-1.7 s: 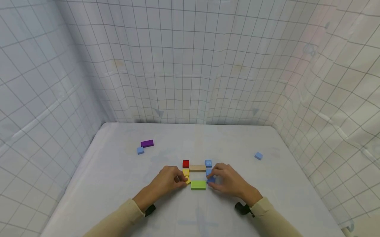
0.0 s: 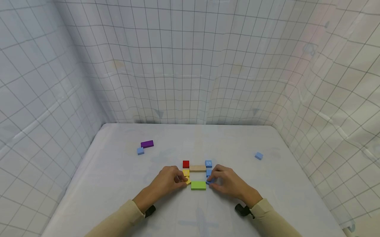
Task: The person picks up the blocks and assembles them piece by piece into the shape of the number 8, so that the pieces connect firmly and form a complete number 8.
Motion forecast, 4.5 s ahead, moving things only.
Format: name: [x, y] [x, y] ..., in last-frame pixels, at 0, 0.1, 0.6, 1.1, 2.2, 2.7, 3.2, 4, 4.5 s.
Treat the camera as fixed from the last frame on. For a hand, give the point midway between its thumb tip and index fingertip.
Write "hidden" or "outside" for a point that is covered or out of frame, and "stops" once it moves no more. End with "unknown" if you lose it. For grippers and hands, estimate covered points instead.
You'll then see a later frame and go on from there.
light blue square block: [259, 156] [259, 156] [259, 156] [259, 156] [258, 156] [258, 156] [254, 155] [237, 155] [228, 155]
left hand: [180, 184] [180, 184] [180, 180] [176, 165] stops
right hand: [203, 185] [203, 184] [209, 179] [226, 166] [252, 156] [252, 158] [247, 157] [231, 155] [222, 155]

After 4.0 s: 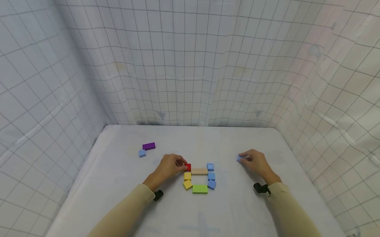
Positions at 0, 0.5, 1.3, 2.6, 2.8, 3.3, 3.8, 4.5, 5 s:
light blue square block: [240, 159] [230, 158] [216, 156] [210, 159] stops
left hand: [181, 167] [180, 167] [180, 166] [180, 167] [180, 166] [181, 166] [181, 167] [178, 164] [155, 152]
right hand: [233, 158] [225, 157] [211, 155] [205, 157] stops

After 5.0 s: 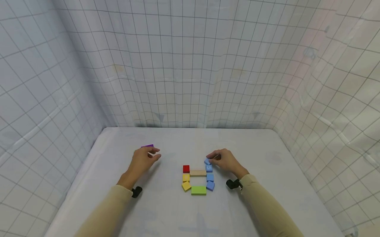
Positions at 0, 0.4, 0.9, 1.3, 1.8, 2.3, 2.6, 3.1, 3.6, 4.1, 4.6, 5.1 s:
light blue square block: [141, 155] [141, 155] [141, 154] [142, 155] [146, 156] [153, 156] [157, 156] [166, 156] [172, 156] [179, 157] [183, 158] [185, 159]
left hand: [154, 154] [137, 151] [136, 155] [137, 155] [140, 155] [147, 155] [153, 155] [160, 155] [167, 156] [173, 156] [177, 158] [179, 159]

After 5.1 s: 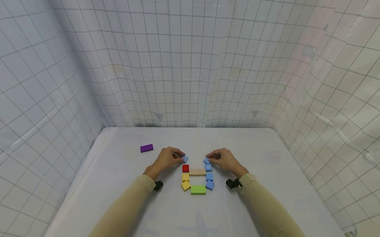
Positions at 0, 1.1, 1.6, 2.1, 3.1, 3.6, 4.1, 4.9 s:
left hand: [178, 158] [180, 160] [180, 160] [180, 160] [169, 151] [145, 142] [141, 144] [142, 148]

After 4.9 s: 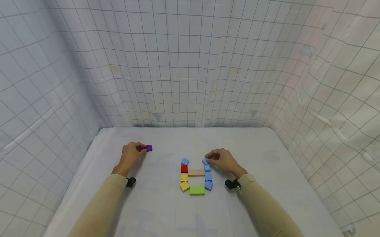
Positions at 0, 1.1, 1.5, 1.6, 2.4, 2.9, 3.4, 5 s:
purple rectangular block: [146, 148] [163, 150] [171, 150] [173, 150] [184, 151] [191, 152] [193, 154] [195, 158]
left hand: [140, 149] [157, 150] [165, 151] [167, 151] [178, 151] [185, 152] [187, 153] [190, 157]

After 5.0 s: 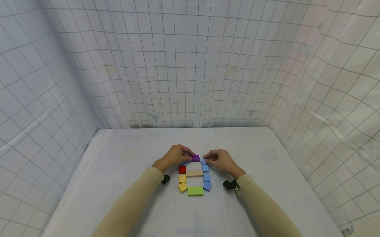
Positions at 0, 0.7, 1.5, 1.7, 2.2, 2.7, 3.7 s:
left hand: [188, 157] [188, 158] [179, 156] [177, 158] [177, 159] [177, 159] [183, 157]

